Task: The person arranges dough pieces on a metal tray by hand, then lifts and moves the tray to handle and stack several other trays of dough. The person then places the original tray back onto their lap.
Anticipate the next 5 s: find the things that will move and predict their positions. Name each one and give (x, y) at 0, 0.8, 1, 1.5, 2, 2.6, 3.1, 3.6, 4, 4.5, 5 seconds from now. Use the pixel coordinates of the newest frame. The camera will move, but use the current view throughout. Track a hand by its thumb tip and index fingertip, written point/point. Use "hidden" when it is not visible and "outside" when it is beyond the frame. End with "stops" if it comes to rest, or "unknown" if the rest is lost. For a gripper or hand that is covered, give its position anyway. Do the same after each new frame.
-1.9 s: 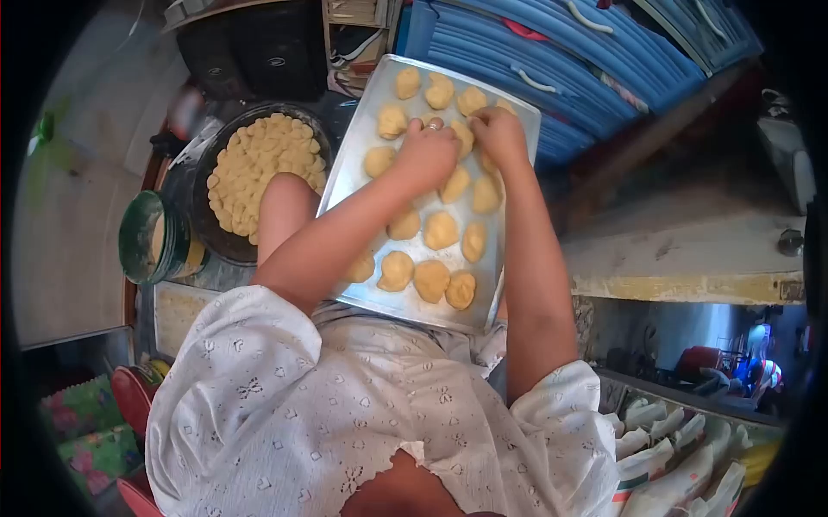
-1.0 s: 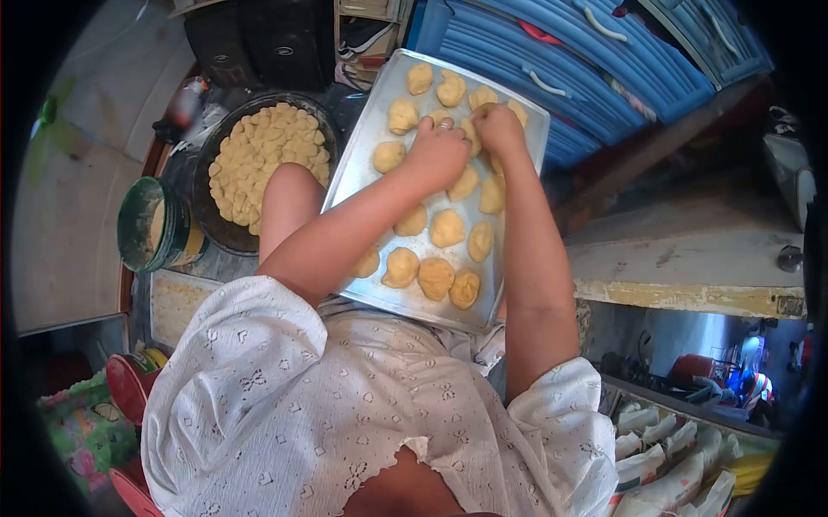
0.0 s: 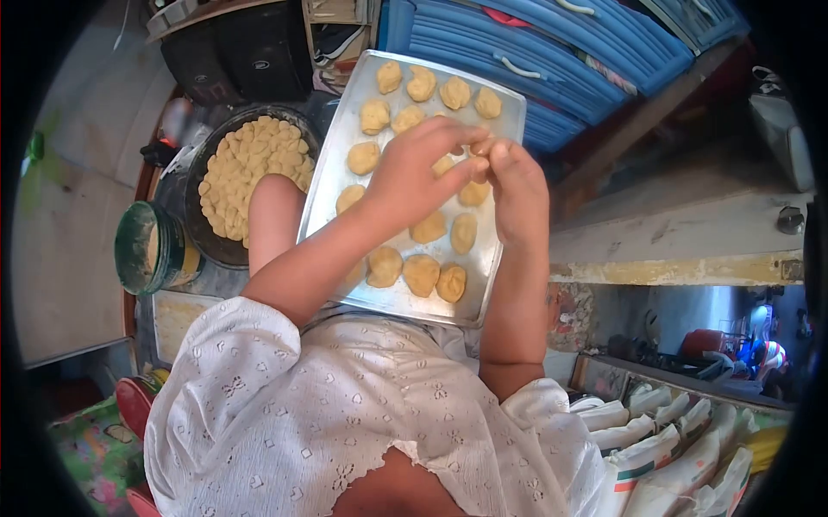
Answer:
left hand: (479, 165)/(483, 135) (421, 152)/(420, 186) (409, 157)/(403, 198) (474, 224)/(476, 233) (526, 220)/(533, 239) (561, 212)/(563, 227) (566, 202)/(555, 204) (596, 303)/(617, 256) (612, 200)/(616, 213) (321, 135)/(317, 123) (323, 161)/(331, 152)
right hand: (500, 144)/(477, 149) (497, 200)/(494, 207) (567, 200)/(541, 218) (469, 248)/(487, 216) (520, 244)/(531, 228) (593, 234)/(577, 239) (580, 236)/(587, 215) (635, 257)/(632, 212) (562, 238)/(590, 216) (507, 226)/(515, 225) (503, 218)/(495, 238)

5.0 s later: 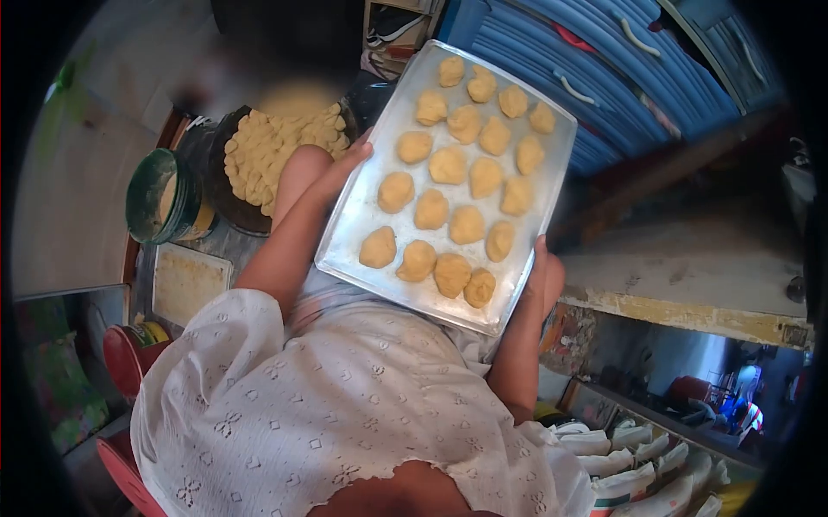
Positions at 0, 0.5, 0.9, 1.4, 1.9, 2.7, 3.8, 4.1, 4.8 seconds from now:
right hand: (541, 234)/(527, 252) (541, 233)/(524, 245) (543, 232)/(521, 243) (541, 237)/(527, 253) (551, 232)/(545, 215) (548, 223)/(546, 202) (560, 225)/(545, 220) (563, 227)/(540, 220) (552, 228)/(544, 223)

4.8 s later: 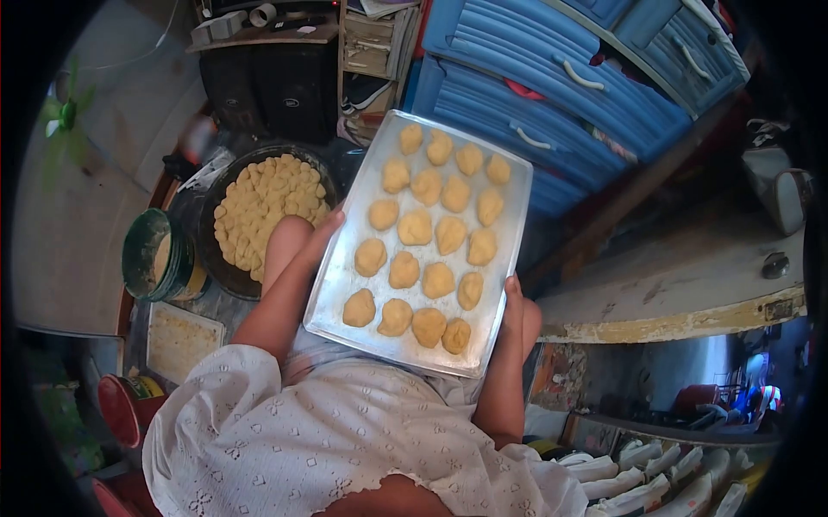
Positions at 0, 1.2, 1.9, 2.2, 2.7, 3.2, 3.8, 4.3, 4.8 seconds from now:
right hand: (514, 273)/(510, 269) (516, 273)/(501, 269) (513, 276)/(497, 280) (513, 275)/(495, 276) (511, 277)/(496, 281) (512, 277)/(495, 280) (512, 277)/(500, 286) (512, 274)/(496, 278) (512, 274)/(494, 274)

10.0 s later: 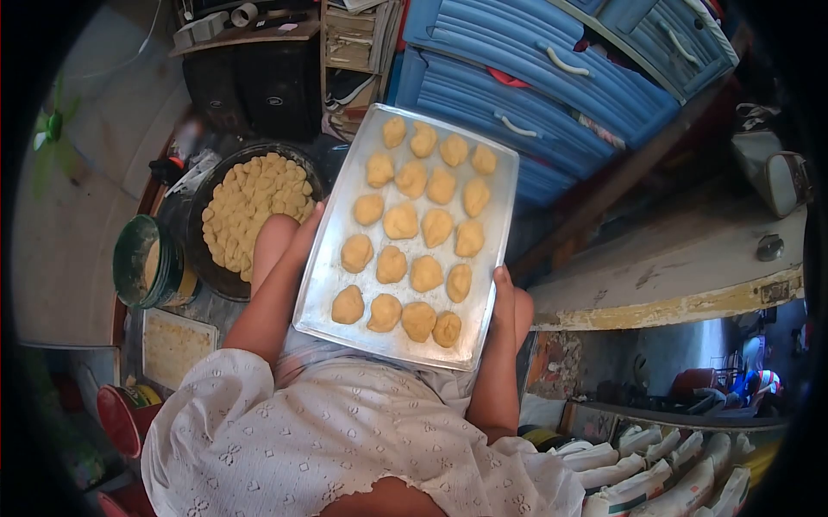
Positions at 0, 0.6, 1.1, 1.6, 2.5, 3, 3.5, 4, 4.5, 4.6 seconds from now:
left hand: (323, 203)/(342, 199) (325, 204)/(342, 201) (324, 203)/(350, 215) unknown

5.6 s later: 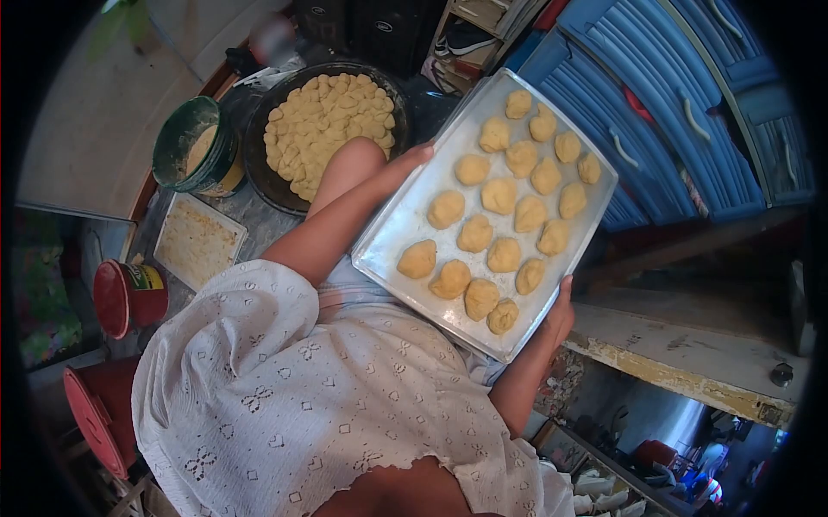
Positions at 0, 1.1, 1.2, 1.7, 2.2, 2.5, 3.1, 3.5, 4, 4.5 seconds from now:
right hand: (572, 278)/(549, 275) (572, 277)/(550, 275) (572, 277)/(550, 275) (570, 278)/(552, 285) (572, 278)/(555, 282) (574, 277)/(554, 277) (574, 277)/(553, 279) (571, 278)/(554, 279) (572, 278)/(554, 287) (590, 280)/(560, 282)

